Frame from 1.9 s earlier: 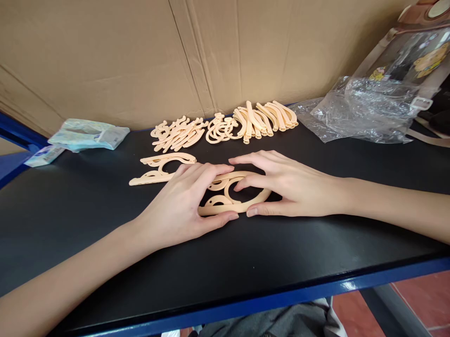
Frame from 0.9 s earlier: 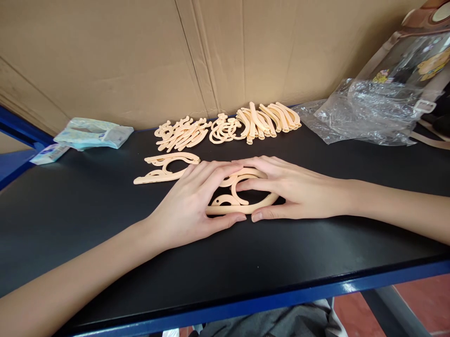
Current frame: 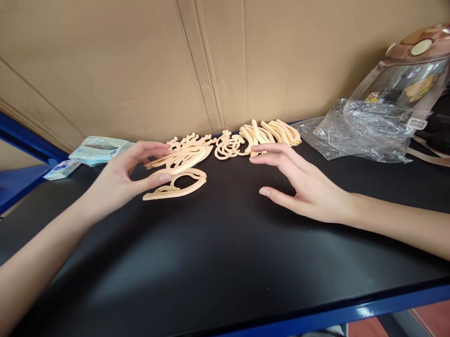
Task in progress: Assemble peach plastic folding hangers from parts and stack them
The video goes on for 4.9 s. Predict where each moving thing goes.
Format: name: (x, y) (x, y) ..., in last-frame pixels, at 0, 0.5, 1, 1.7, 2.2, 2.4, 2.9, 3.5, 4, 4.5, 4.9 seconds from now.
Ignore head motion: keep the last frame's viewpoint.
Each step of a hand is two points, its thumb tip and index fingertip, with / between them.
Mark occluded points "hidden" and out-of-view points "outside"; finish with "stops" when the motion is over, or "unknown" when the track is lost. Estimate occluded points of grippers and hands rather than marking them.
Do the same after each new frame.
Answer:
assembled peach folding hanger: (180, 162) (174, 180) stops
left hand: (178, 171)/(171, 152) (171, 188)/(169, 166) (177, 188)/(176, 167) (176, 192)/(174, 167) (163, 198)/(165, 166) (162, 197)/(165, 166) (162, 186)/(166, 174) (164, 197)/(165, 171) stops
right hand: (263, 192)/(248, 164) (259, 203)/(243, 178) (258, 203)/(243, 180) stops

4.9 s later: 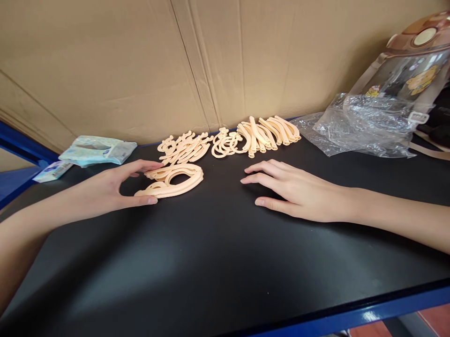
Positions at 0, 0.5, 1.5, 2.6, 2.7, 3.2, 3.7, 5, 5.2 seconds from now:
flat peach S-shaped hanger piece: hidden hidden hidden hidden (167, 151) (167, 150) (166, 148) (256, 201) (257, 204)
left hand: (159, 198)/(162, 167) (154, 180)/(152, 151) (176, 151)/(165, 151) (166, 155)/(163, 156) (165, 157)/(163, 157) (165, 156)/(166, 155) (163, 153)/(165, 153) (227, 200)/(231, 205) (231, 208)/(233, 209)
right hand: (257, 203)/(243, 185) (257, 203)/(243, 186) (257, 203)/(243, 186) (258, 202)/(245, 188) (258, 203)/(245, 188) (258, 203)/(245, 188) (258, 203)/(245, 189) (261, 180)/(253, 180) (260, 183)/(252, 182)

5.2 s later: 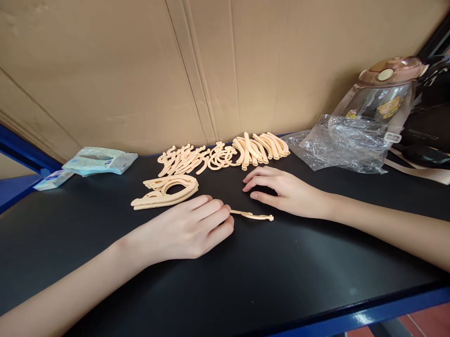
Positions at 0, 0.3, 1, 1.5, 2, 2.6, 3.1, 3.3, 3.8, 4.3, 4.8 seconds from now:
flat peach S-shaped hanger piece: (247, 215) (243, 224) stops
flat peach S-shaped hanger piece: hidden hidden (166, 161) (167, 161) (166, 161) (166, 158) (166, 150) (172, 146) (219, 180) (242, 226) (235, 233)
left hand: (222, 219)/(225, 220) (223, 220)/(224, 221) (165, 165)/(162, 168) (171, 167)/(165, 169) (165, 163)/(161, 166) (156, 153)/(153, 156) (141, 142)/(140, 144) (139, 137)/(142, 139) (195, 168)/(185, 176) (220, 196)/(215, 203) (217, 208)/(213, 206)

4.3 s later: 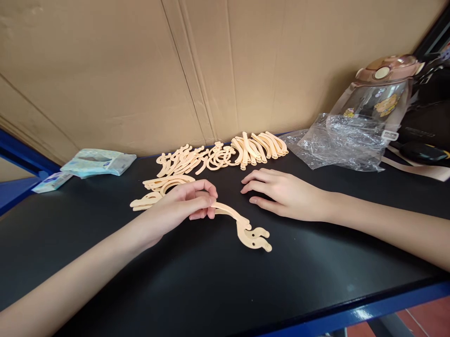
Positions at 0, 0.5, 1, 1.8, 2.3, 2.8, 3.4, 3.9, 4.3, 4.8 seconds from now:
flat peach S-shaped hanger piece: (244, 226) (244, 226) (244, 226) (240, 220) (234, 212) (238, 214) stops
flat peach S-shaped hanger piece: (241, 226) (234, 233) (233, 237) (237, 224) (231, 217) (240, 230) stops
peach hanger hook: hidden hidden hidden hidden hidden (209, 158) (210, 155) (206, 149) (217, 179) (233, 204)
left hand: (219, 197)/(214, 203) (216, 209)/(212, 206) (226, 251)/(244, 235) (234, 225)/(242, 220) (221, 215)/(236, 211) (210, 185)/(214, 181) (213, 167)/(211, 171) (212, 164)/(211, 168) (226, 206)/(228, 208) (234, 233)/(237, 236)

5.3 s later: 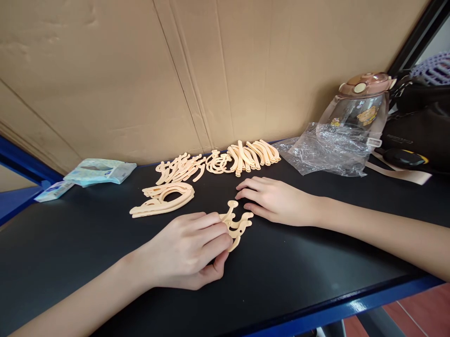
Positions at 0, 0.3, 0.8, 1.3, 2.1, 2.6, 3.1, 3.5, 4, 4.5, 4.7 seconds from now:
peach hanger hook: (226, 219) (224, 218) (224, 221) (225, 222) (226, 221) (227, 221) (225, 223) (218, 229) stops
curved peach hanger arm: hidden hidden (269, 150) (269, 150) (272, 151) (274, 140) (269, 124) (232, 194) (231, 198) stops
curved peach hanger arm: hidden hidden hidden hidden hidden (281, 151) (281, 151) (281, 151) (281, 151) (279, 149) (272, 130)
left hand: (226, 244)/(229, 250) (228, 244)/(228, 251) (227, 245)/(227, 247) (227, 242)/(226, 246) (227, 242)/(226, 247) (225, 239)/(225, 245) (220, 224)/(221, 226) (214, 206)/(220, 196) (219, 211)/(222, 206) (204, 205)/(217, 197) (198, 200)/(212, 189)
right hand: (245, 206)/(239, 203) (245, 206)/(239, 202) (272, 155)/(271, 153) (272, 159)/(273, 157) (277, 154)/(280, 160) (293, 137)/(292, 141) (294, 124)/(295, 130) (254, 192)/(255, 194) (287, 147)/(295, 150) (294, 153)/(300, 161) (287, 142)/(291, 147)

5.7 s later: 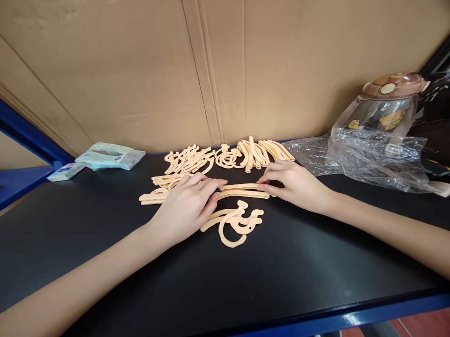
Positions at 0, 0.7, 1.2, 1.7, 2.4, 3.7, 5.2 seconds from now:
peach hanger hook: (226, 223) (226, 223) (226, 223) (226, 223) (226, 221) (227, 205) (233, 195)
curved peach hanger arm: (242, 194) (239, 192) (239, 193) (239, 193) (232, 194) (236, 194) (236, 194)
left hand: (218, 192)/(224, 187) (218, 196)/(214, 191) (220, 197)/(215, 194) (219, 195)/(215, 195) (220, 196)/(219, 190) (218, 193)/(224, 190) (224, 192)/(229, 191)
right hand: (260, 185)/(259, 188) (256, 197)/(253, 187) (257, 197)/(257, 192) (257, 199)/(259, 197) (252, 213)/(240, 209) (251, 206)/(244, 200) (253, 219)/(242, 218)

